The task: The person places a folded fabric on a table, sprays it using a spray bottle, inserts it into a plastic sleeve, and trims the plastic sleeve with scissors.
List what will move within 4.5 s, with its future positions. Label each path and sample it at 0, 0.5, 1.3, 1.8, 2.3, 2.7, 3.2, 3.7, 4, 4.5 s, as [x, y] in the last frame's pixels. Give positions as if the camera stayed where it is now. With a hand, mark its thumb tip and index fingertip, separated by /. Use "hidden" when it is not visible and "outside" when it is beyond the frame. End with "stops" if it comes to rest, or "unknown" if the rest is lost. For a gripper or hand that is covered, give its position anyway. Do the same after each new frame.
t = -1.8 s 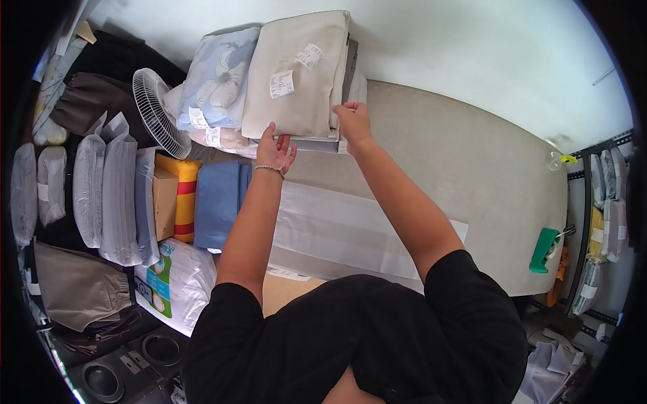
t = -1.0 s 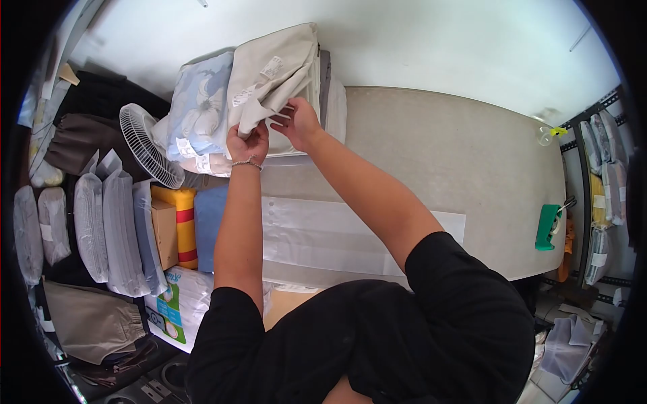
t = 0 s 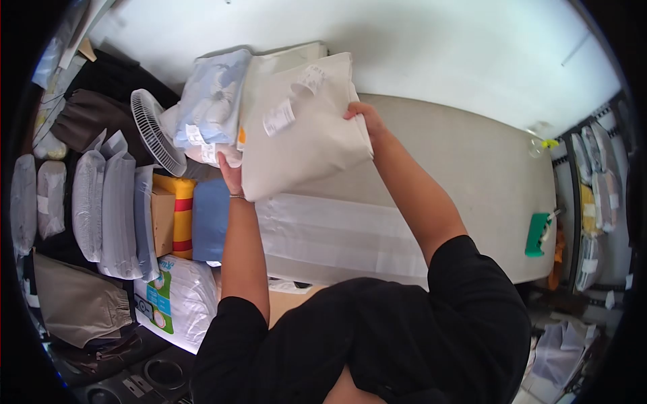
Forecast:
folded cream fabric: [301, 129] [413, 246] [482, 217] stops
white paper label: [310, 80] [442, 196] [494, 214] [491, 220] [518, 257] [528, 284] [533, 271] [529, 281] stops
white paper label: [278, 118] [412, 226] [486, 232] [486, 232] [486, 232] [484, 232] [488, 226] [497, 221] [507, 259] [513, 289]
left hand: [219, 149]/[247, 137] [369, 229]/[375, 220] [451, 264]/[454, 246] [470, 253]/[475, 234] [480, 242]/[476, 233] [487, 220]/[479, 231] [486, 217]/[485, 222] [497, 211]/[495, 207] [510, 264]/[507, 247] [471, 273]/[466, 267]
right hand: [346, 113]/[323, 107] [466, 250]/[443, 231] [507, 244]/[511, 239] [491, 208]/[497, 203] [520, 243]/[525, 237] [533, 271]/[536, 275] [532, 264]/[536, 267] [510, 226]/[500, 228] [510, 244]/[503, 245] [517, 277]/[513, 281]

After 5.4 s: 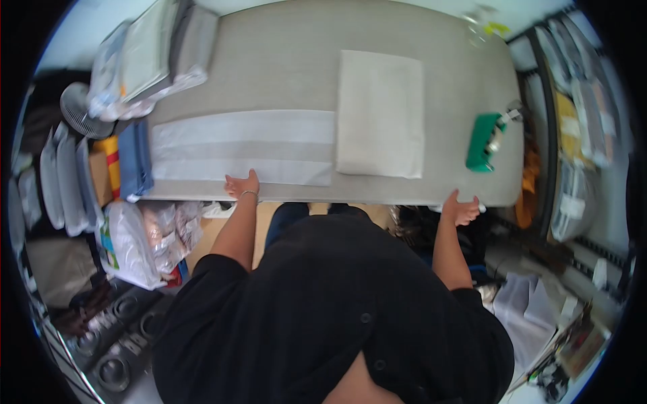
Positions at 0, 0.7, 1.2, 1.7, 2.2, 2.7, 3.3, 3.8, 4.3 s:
folded cream fabric: [380, 115] [380, 115] [380, 115] [380, 115] [380, 115] [380, 114] [380, 116] [381, 31] [353, 95]
translucent plastic sleeve: [243, 147] [239, 144] [227, 131] [180, 144] [152, 147] [144, 146] stops
left hand: [249, 169]/[224, 173] [212, 158]/[198, 177] [184, 147]/[187, 156] [121, 176]/[121, 169] [131, 179]/[136, 180] [287, 125]/[283, 117] [356, 108]/[345, 109] [338, 50]/[336, 38] [299, 117]/[306, 109]
right hand: [456, 188]/[476, 195] [312, 182]/[295, 161] [306, 189]/[301, 161] [276, 191]/[280, 160] [301, 190]/[308, 166] [408, 133]/[424, 131] [408, 107]/[410, 105] [421, 53]/[421, 43] [408, 136]/[398, 130]

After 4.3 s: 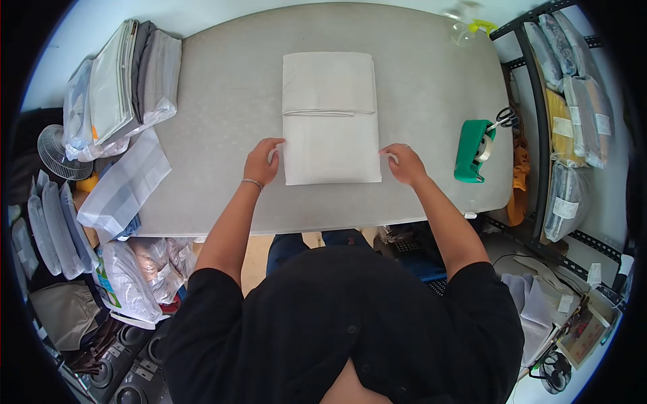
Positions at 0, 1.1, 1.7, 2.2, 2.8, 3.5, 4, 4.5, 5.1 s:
clear spray bottle with yellow trigger: [467, 33] [467, 33] [467, 33] [467, 33] [465, 32] [413, 170] [361, 203] [372, 247] [381, 224]
left hand: [275, 148]/[282, 138] [293, 114]/[283, 116] [293, 79]/[288, 61] [322, 94]/[304, 67] [320, 94]/[300, 66] [312, 110]/[302, 84] [225, 246]/[222, 234] [214, 192]/[215, 181] [322, 123]/[331, 106]
right hand: [393, 156]/[382, 150] [364, 105]/[381, 108] [355, 82]/[360, 66] [337, 90]/[354, 64] [466, 14]/[501, 34] [397, 134]/[389, 129] [338, 168]/[337, 162] [363, 215]/[361, 208] [375, 209]/[378, 190]

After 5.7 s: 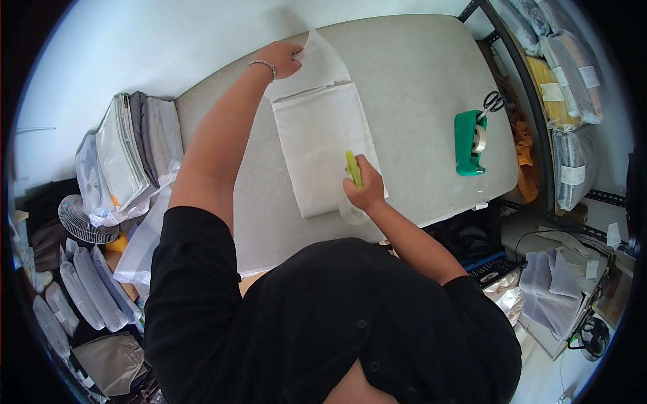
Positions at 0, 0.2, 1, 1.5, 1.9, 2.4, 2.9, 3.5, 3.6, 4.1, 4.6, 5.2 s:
folded cream fabric: [323, 136] [324, 138] [331, 152] [328, 149] stops
clear spray bottle with yellow trigger: [354, 195] [347, 190] [397, 217] [422, 108] stops
left hand: [294, 59]/[300, 48] [300, 66]/[307, 53] [328, 149]/[347, 137] [282, 160]/[281, 160] [296, 159]/[289, 160] [294, 160]/[294, 159] [289, 156]/[278, 157] [290, 127]/[279, 111] [299, 112]/[289, 94] [313, 119]/[284, 100] [332, 183]/[321, 159] [310, 207]/[291, 199]
right hand: [348, 178]/[351, 166] [343, 169]/[344, 159] [394, 199]/[394, 185] [419, 96]/[442, 86] [361, 151]/[361, 150] [347, 146]/[350, 148] [361, 139]/[374, 140] [351, 113]/[350, 96] [333, 102]/[329, 86] [329, 112]/[343, 89] [334, 178]/[329, 153] [374, 187]/[383, 177]

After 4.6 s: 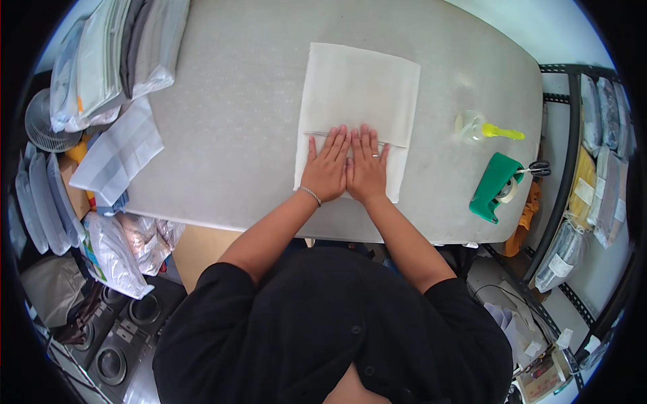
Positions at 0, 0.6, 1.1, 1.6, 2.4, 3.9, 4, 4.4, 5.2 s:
folded cream fabric: [357, 120] [353, 123] [348, 156] [349, 166] stops
translucent plastic sleeve: [118, 150] [118, 150] [118, 150] [125, 150] [172, 245] [161, 310] [157, 310] [132, 294] [141, 278]
left hand: [347, 164]/[347, 131] [309, 181]/[289, 162] [290, 206]/[281, 199] [168, 144]/[164, 141] [189, 298]/[179, 293] [128, 348]/[120, 336] [120, 351]/[111, 339] [55, 329]/[47, 312] [79, 248]/[75, 230]
right hand: [351, 158]/[359, 127] [386, 185]/[400, 177] [383, 218]/[391, 216] [371, 284]/[382, 277] [177, 278]/[193, 272] [222, 371]/[219, 365] [221, 370]/[219, 363] [165, 390]/[153, 370] [270, 399]/[265, 344]

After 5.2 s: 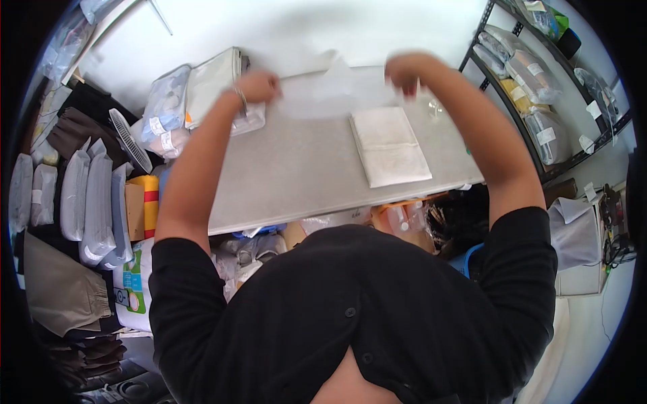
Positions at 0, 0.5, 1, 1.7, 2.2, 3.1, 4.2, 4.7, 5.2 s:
translucent plastic sleeve: [329, 91] [367, 131] [383, 97] [398, 63] [448, 22] [395, 111] [368, 83] [369, 93] [370, 93]
left hand: [274, 87]/[270, 86] [303, 110]/[295, 110] unknown
right hand: [402, 72]/[391, 78] [417, 111]/[420, 116] unknown

